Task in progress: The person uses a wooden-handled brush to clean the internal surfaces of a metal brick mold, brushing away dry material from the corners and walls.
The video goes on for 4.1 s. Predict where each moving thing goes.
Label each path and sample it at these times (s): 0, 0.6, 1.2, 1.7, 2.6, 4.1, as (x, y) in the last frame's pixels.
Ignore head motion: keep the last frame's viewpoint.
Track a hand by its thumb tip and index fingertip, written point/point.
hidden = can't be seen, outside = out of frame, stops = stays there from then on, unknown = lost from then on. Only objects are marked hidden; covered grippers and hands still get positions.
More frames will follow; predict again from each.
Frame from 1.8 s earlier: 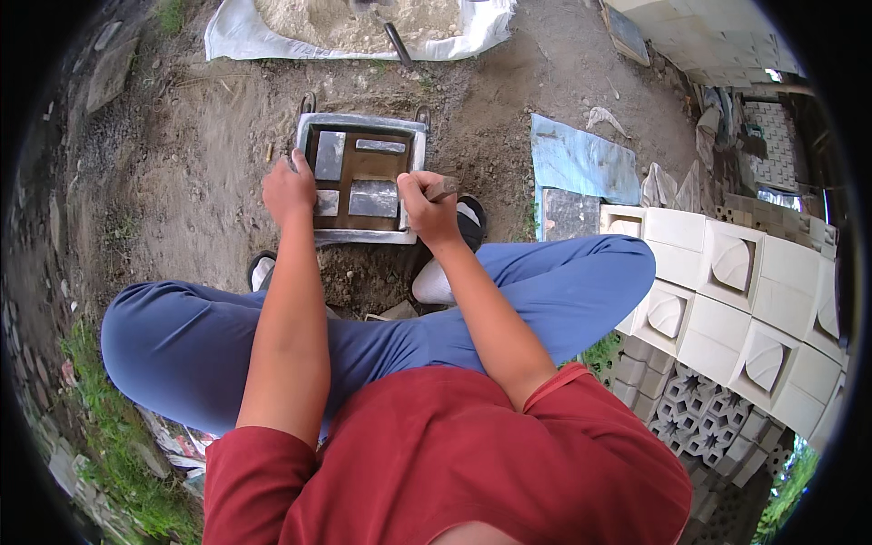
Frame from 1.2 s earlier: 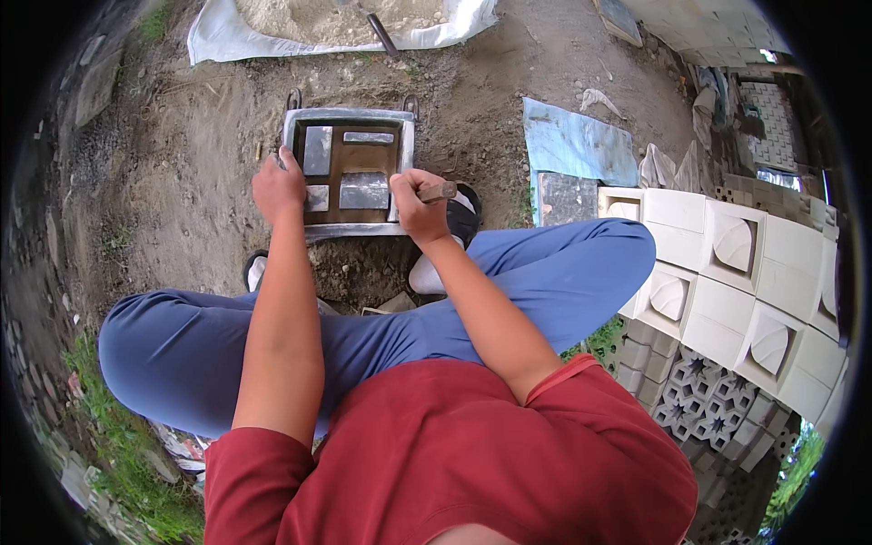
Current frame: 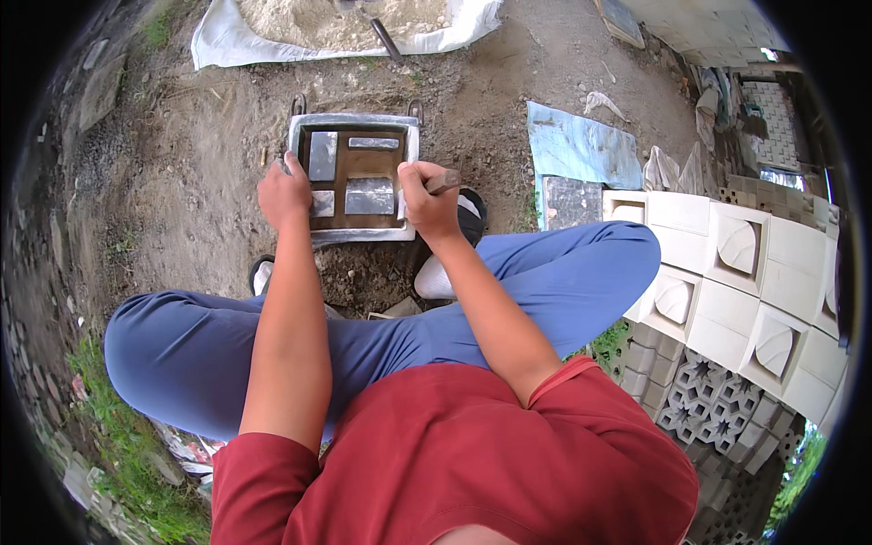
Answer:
wooden-handled brush: (429, 189) (427, 197) (431, 193) (422, 183) (429, 149) (421, 144)
right hand: (402, 168)/(416, 197) (397, 173)/(412, 201) (399, 171)/(415, 199) (396, 159)/(410, 189) (405, 120)/(412, 147) (403, 113)/(411, 139)

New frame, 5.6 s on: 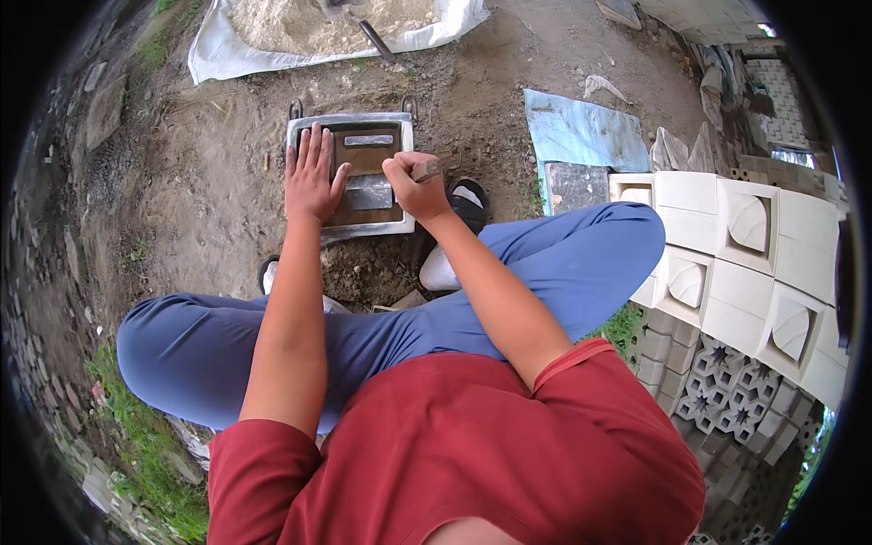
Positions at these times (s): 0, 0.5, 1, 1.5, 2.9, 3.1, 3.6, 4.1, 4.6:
wooden-handled brush: (414, 177) (419, 163) (408, 144) (411, 147) (413, 147) (408, 141) (413, 141) (410, 132) (411, 142)
right hand: (385, 156)/(402, 181) (397, 137)/(406, 164) (389, 117)/(399, 142) (392, 135)/(402, 153) (387, 127)/(398, 151) (393, 120)/(401, 147) (387, 121)/(398, 143) (394, 111)/(402, 138) (390, 120)/(397, 145)

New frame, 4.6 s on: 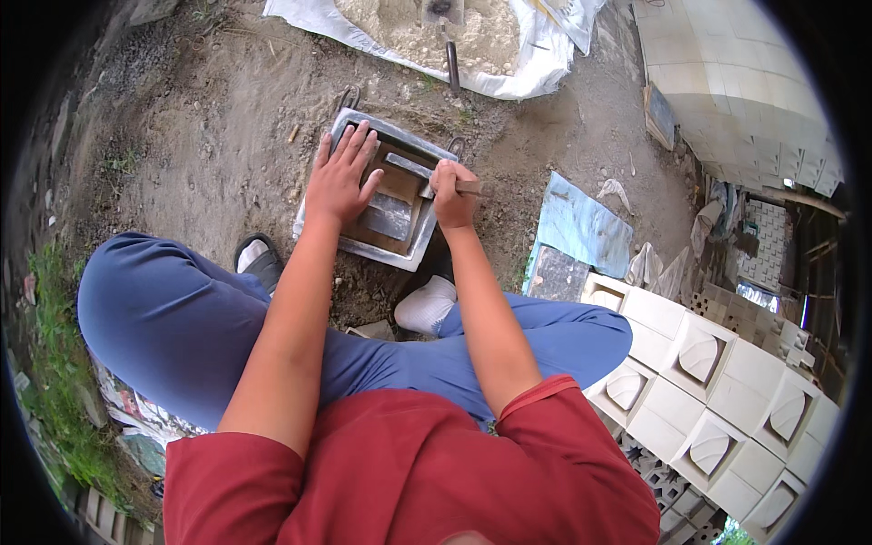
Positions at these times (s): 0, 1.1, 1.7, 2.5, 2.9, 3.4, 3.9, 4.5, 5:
wooden-handled brush: (455, 187) (462, 161) (463, 176) (465, 176) (465, 168) (462, 175) (461, 169) (463, 161) (476, 163)
right hand: (447, 157)/(440, 183) (459, 128)/(460, 153) (464, 140)/(464, 167) (465, 143)/(452, 168) (470, 139)/(458, 163) (465, 145)/(452, 166) (463, 140)/(457, 163) (468, 131)/(453, 155) (475, 134)/(466, 162)

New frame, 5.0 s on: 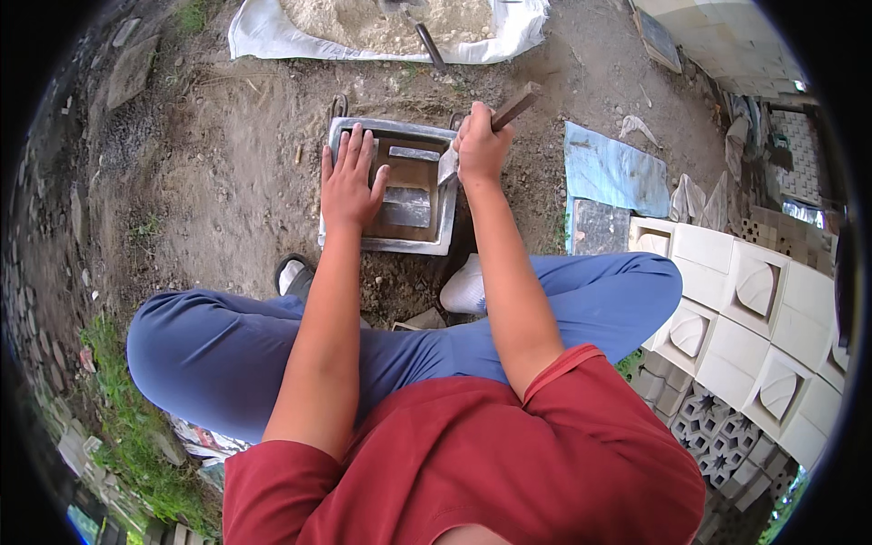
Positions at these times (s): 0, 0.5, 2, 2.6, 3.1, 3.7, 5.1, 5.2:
wooden-handled brush: (484, 134) (483, 145) (477, 178) (470, 172) (471, 173) (471, 178) (473, 173) (473, 170)
right hand: (474, 106)/(473, 135) (474, 115)/(470, 146) (463, 145)/(460, 177) (459, 146)/(452, 176) (459, 146)/(453, 175) (463, 152)/(456, 178) (471, 137)/(473, 170) (472, 137)/(474, 170)

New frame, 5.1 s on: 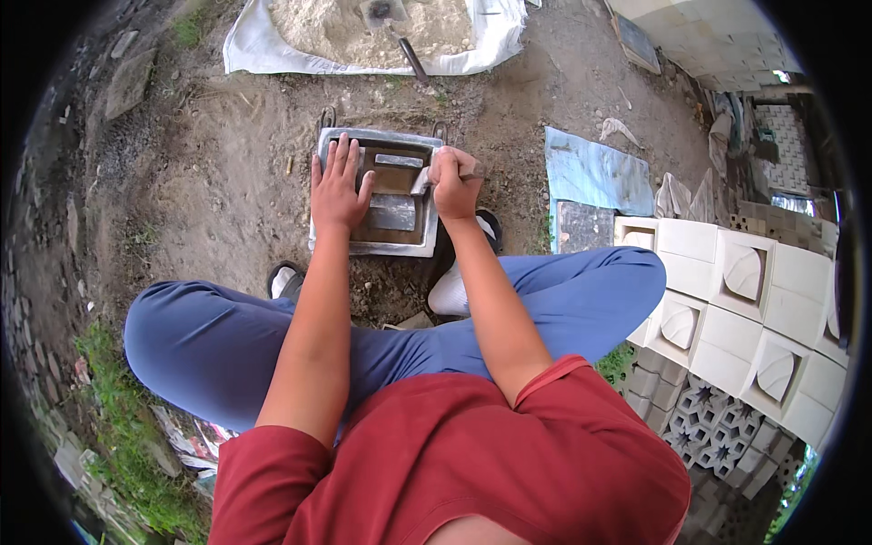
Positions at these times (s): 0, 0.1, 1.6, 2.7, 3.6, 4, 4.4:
wooden-handled brush: (446, 174) (445, 172) (449, 197) (439, 232) (414, 239) (409, 233) (382, 233)
left hand: (370, 171)/(354, 137) (369, 172)/(353, 138) (368, 170)/(353, 137) (360, 206)/(344, 172) (302, 188)/(282, 178) (306, 189)/(299, 181) (317, 188)/(318, 200)
right hand: (442, 140)/(445, 172) (443, 140)/(446, 171) (440, 159)/(446, 192) (464, 227)/(446, 240) (423, 240)/(422, 244) (411, 233)/(412, 241) (398, 236)/(402, 241)

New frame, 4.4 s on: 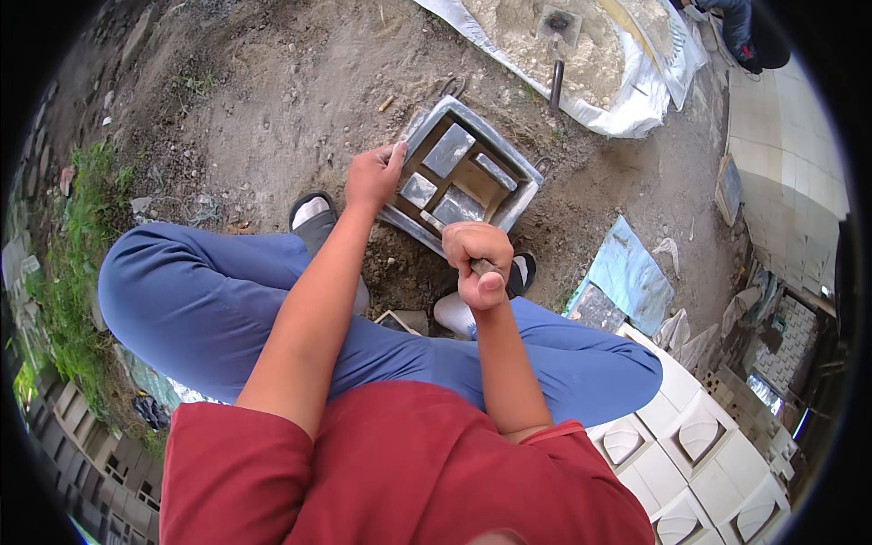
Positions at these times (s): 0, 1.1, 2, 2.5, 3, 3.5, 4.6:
wooden-handled brush: (466, 251) (450, 242) (434, 235) (431, 231) (420, 230) (432, 241) (471, 262)
left hand: (402, 148)/(393, 158) (394, 150)/(395, 154) (375, 151)/(401, 150) (381, 149)/(402, 153) (371, 148)/(395, 150) (379, 146)/(402, 148) (397, 141)/(391, 138)
right hand: (493, 274)/(471, 264) (467, 254)/(451, 250) (455, 253)/(436, 247) (448, 243)/(433, 243) (438, 244)/(431, 246) (443, 250)/(440, 252) (480, 273)/(469, 276)

